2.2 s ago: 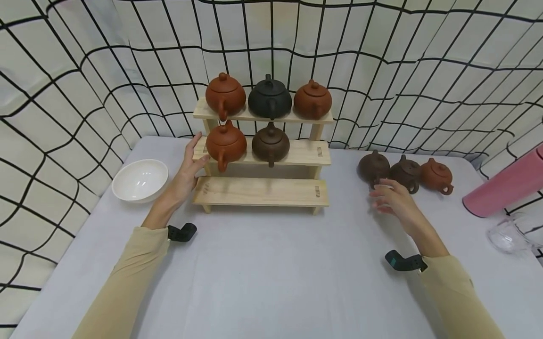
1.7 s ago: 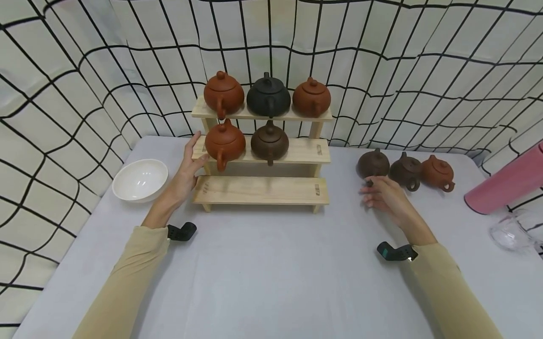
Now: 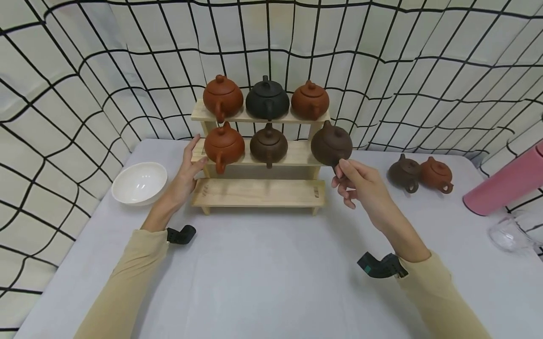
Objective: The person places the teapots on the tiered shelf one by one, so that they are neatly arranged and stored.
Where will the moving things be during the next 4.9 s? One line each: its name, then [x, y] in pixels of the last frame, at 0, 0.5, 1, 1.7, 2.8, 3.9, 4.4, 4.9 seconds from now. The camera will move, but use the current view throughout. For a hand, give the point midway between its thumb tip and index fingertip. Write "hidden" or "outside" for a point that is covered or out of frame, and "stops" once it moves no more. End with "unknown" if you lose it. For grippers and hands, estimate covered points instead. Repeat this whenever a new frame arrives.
dark brown clay teapot: [331, 145] [313, 147] stops
small dark brown clay teapot: [405, 172] [405, 172] [405, 172] [405, 172] [405, 172] [403, 172] [398, 169] [373, 154]
right hand: [326, 172] [310, 170] [304, 169] [304, 167] [413, 182] [394, 182] [395, 183] [385, 179]

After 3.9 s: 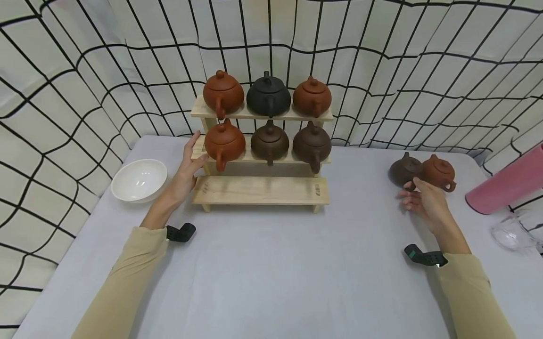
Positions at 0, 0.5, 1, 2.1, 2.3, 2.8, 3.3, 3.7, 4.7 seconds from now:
small dark brown clay teapot: [406, 170] [401, 167] [376, 153] [246, 191] [246, 186] [239, 187] stops
right hand: [396, 181] [397, 181] [388, 178] [251, 208] [246, 206] [225, 212] [216, 211] [221, 211] unknown

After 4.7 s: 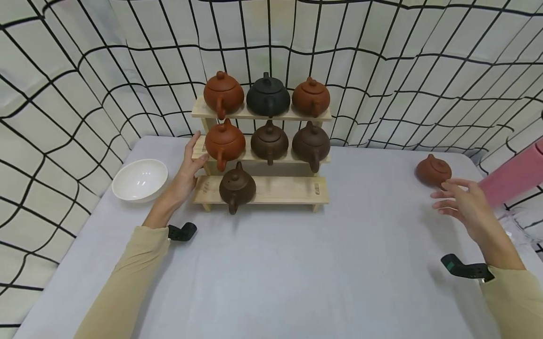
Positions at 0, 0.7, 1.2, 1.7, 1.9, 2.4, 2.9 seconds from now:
small red clay teapot: [433, 171] [433, 171] [427, 169] [421, 167] [406, 166] [360, 197] [316, 191]

